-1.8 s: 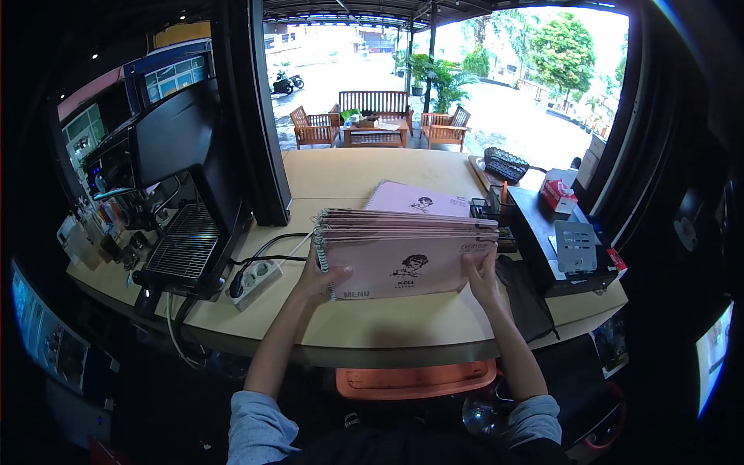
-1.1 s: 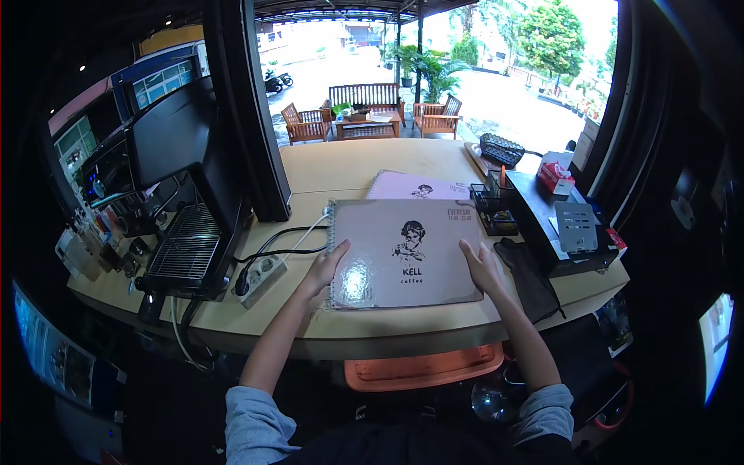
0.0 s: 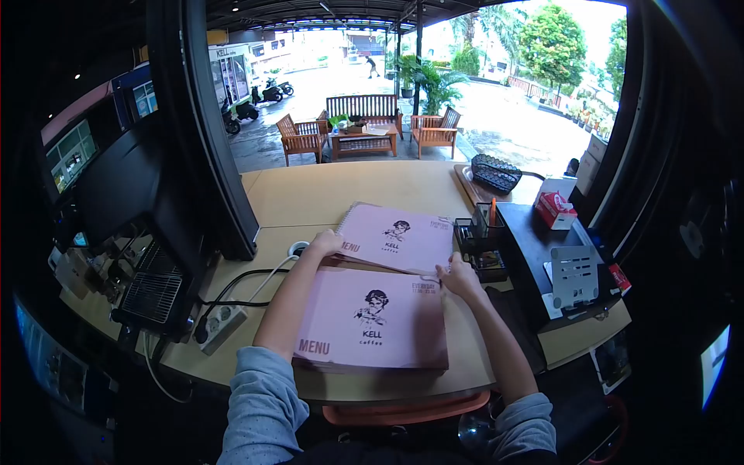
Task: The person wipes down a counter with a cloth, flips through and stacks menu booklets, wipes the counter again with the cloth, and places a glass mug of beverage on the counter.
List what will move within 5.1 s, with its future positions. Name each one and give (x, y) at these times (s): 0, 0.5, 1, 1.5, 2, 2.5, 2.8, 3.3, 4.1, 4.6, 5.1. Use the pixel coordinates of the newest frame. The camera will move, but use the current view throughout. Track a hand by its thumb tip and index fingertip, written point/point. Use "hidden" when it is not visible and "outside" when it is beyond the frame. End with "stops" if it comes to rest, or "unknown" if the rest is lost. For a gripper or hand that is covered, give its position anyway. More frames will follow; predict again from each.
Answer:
pink spiral menu booklet: (395, 238) (397, 234) (373, 250) (369, 318) (373, 319) (373, 319) (373, 319) (373, 319) (373, 319) hidden hidden
pink spiral menu booklet: hidden hidden hidden (382, 251) (393, 238) (396, 239) (394, 238) (395, 222) (330, 199) (300, 288) (376, 290)
left hand: (341, 236)/(330, 237) (346, 235)/(333, 238) (296, 250)/(302, 258) (302, 328)/(283, 329) (349, 250)/(339, 242) (346, 251)/(330, 250) (344, 254)/(327, 251) (351, 216)/(348, 216) (182, 251)/(190, 239) (205, 270)/(201, 248) (395, 339)/(408, 303)
right hand: (437, 268)/(451, 262) (448, 256)/(444, 259) (455, 286)/(449, 273) (445, 357)/(450, 348) (440, 264)/(449, 273) (438, 269)/(449, 268) (436, 270)/(451, 265) (437, 266)/(450, 263) (408, 255)/(388, 213) (344, 343)/(323, 325) (457, 266)/(438, 260)

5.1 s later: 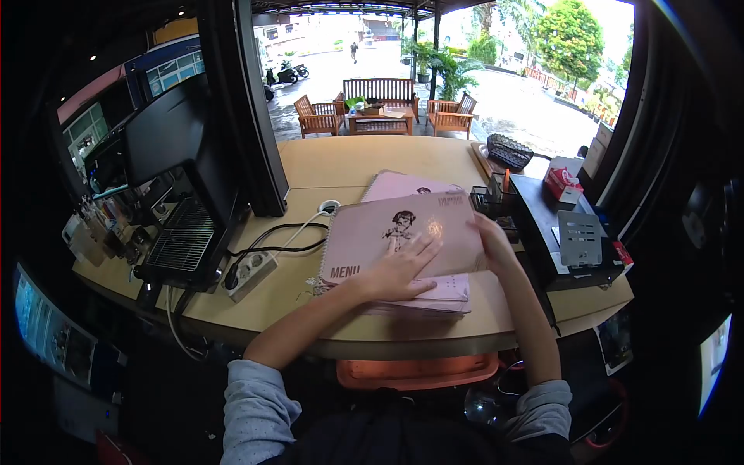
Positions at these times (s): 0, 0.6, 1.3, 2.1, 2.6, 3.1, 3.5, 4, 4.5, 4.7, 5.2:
stack of pink menu booklets: (395, 302) (395, 302) (395, 302) (395, 302) (395, 285) stops
pink spiral menu booklet: (402, 239) (404, 263) (397, 290) (397, 290) hidden hidden hidden hidden hidden hidden hidden
pink spiral menu booklet: (414, 186) (414, 186) (420, 191) (404, 234) (399, 256) (397, 264) stops
pink spiral menu booklet: hidden hidden hidden (416, 191) (416, 191) (416, 191) (420, 193) (421, 162) (422, 186) (430, 165) (421, 187)
left hand: (426, 269)/(437, 238) (354, 245)/(333, 221) (372, 195)/(361, 201) (334, 248)/(328, 261) (342, 246)/(321, 229) (383, 209)/(362, 186) (374, 208)/(362, 204) (363, 165)/(369, 169) (348, 153)/(356, 160) (350, 172)/(347, 173) (360, 209)/(358, 198)
right hand: (477, 213)/(461, 210) (461, 270)/(473, 255) (450, 219)/(466, 207) (466, 235)/(466, 234) (444, 255)/(464, 241) (460, 216)/(466, 224) (456, 219)/(462, 227) (474, 190)/(471, 192) (489, 197)/(474, 195) (472, 216)/(462, 200) (437, 224)/(435, 212)

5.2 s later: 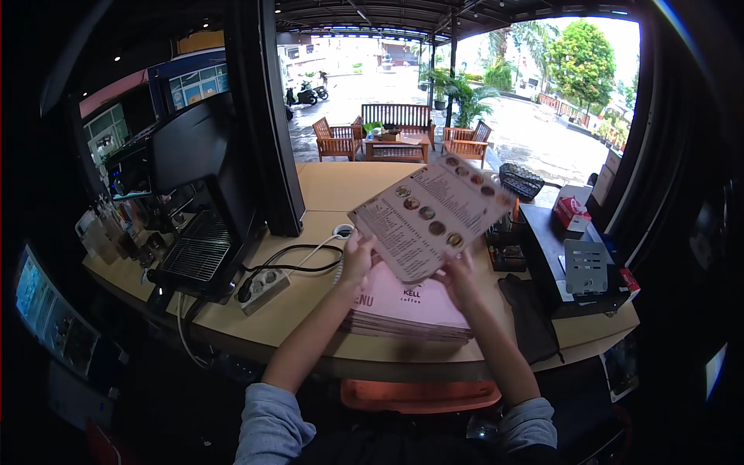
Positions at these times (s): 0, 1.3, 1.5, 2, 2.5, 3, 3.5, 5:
stack of pink menu booklets: (407, 309) (407, 309) (407, 309) (407, 309) (407, 309) (407, 309) (407, 309) (413, 280)
pink spiral menu booklet: (430, 216) (491, 239) (495, 241) (483, 205) (363, 224) (341, 249) (412, 266) (430, 267)
left hand: (373, 234)/(372, 224) (406, 225)/(401, 224) (408, 228)/(409, 233) (382, 205)/(390, 208) (248, 247)/(262, 246) (302, 214)/(300, 190) (418, 298)/(438, 275) (370, 258)/(372, 264)
right hand: (445, 251)/(444, 240) (539, 277)/(542, 263) (542, 279)/(547, 263) (521, 271)/(538, 239) (423, 259)/(404, 230) (363, 297)/(348, 281) (476, 270)/(477, 253) (475, 273)/(469, 271)

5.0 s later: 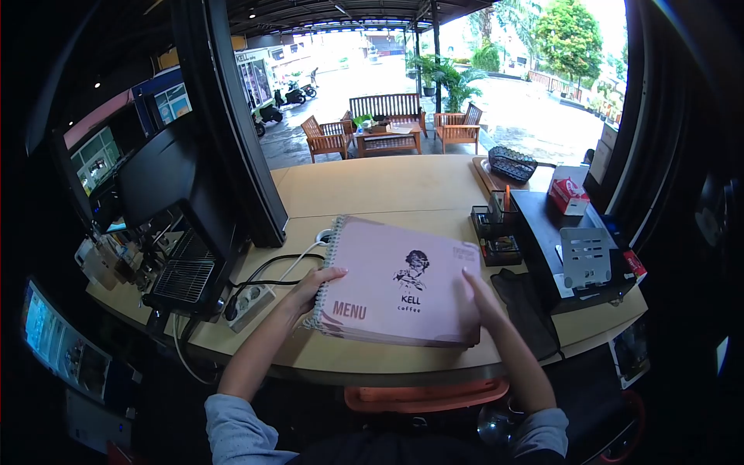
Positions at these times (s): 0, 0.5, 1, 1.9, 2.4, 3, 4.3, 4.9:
stack of pink menu booklets: (400, 284) (388, 260) (382, 264) (414, 219) (417, 197) (396, 182) stops
pink spiral menu booklet: (402, 279) (394, 272) (391, 284) (416, 220) (417, 197) (395, 177) stops
dark cleaning cloth: (525, 312) (525, 312) (525, 312) (525, 312) (525, 312) (525, 312) (525, 312) (479, 307)
left hand: (343, 271)/(349, 274) (335, 285)/(329, 246) (336, 295)/(334, 257) (401, 263)/(404, 257) (380, 205)/(366, 205) (372, 213)/(359, 201) (415, 286)/(418, 258) (408, 313)/(418, 287)
right hand: (462, 274)/(457, 271) (443, 256)/(456, 229) (436, 249)/(470, 196) (419, 188)/(429, 187) (442, 187)/(440, 198) (402, 185)/(409, 206) (415, 279)/(415, 268) (469, 326)/(477, 300)

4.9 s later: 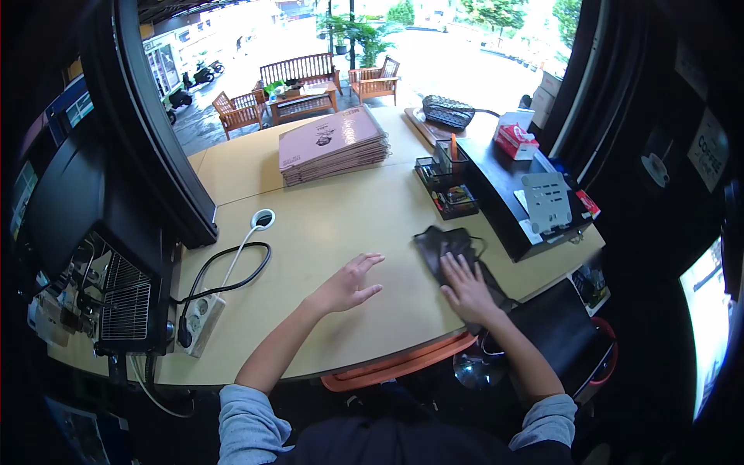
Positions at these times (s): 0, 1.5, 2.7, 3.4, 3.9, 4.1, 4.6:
dark cleaning cloth: (460, 270) (312, 210) (230, 330) (249, 326) (369, 272) (357, 271) (330, 212)
white power strip: (201, 323) (201, 323) (184, 292) (188, 299) (198, 316) stops
left hand: (380, 288)/(383, 258) (226, 303)/(209, 286) (182, 314)/(157, 276) (188, 319)/(160, 281) (202, 335)/(170, 298) (216, 323)/(177, 284) (252, 294)/(236, 264)
right hand: (444, 287)/(446, 259) (303, 222)/(296, 205) (207, 338)/(195, 326) (230, 332)/(210, 314) (347, 275)/(345, 253) (333, 274)/(323, 253) (311, 206)/(308, 195)

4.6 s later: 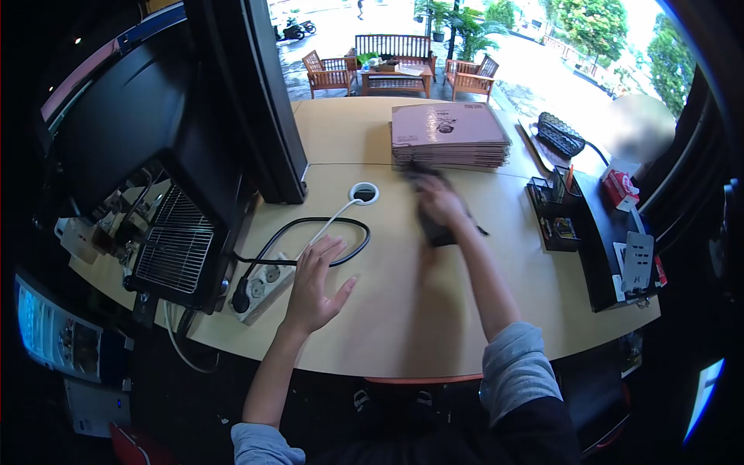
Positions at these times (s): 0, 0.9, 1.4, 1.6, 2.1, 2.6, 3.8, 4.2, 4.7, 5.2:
dark cleaning cloth: (439, 207) (430, 318) (550, 308) (579, 314) (579, 308) (579, 308) (579, 308) (579, 308) (531, 285) (489, 203)
black mesh desk organizer: (556, 209) (556, 209) (556, 209) (556, 209) (557, 213) (527, 202) (347, 169) stops
left hand: (350, 281)/(342, 245) (361, 322)/(356, 292) (446, 334)/(443, 307) (511, 332)/(512, 305) (552, 320)/(554, 294) (490, 275)/(490, 245) (398, 272)/(389, 247) (437, 263)/(432, 242) (449, 262)/(445, 240) (446, 238)/(447, 217)
right hand: (422, 194)/(420, 181) (402, 320)/(400, 290) (535, 306)/(538, 284) (566, 314)/(569, 293) (558, 249)/(564, 235) (547, 253)/(555, 239) (390, 185)/(385, 171) (491, 272)/(484, 249) (502, 282)/(496, 259) (464, 182)/(460, 170)

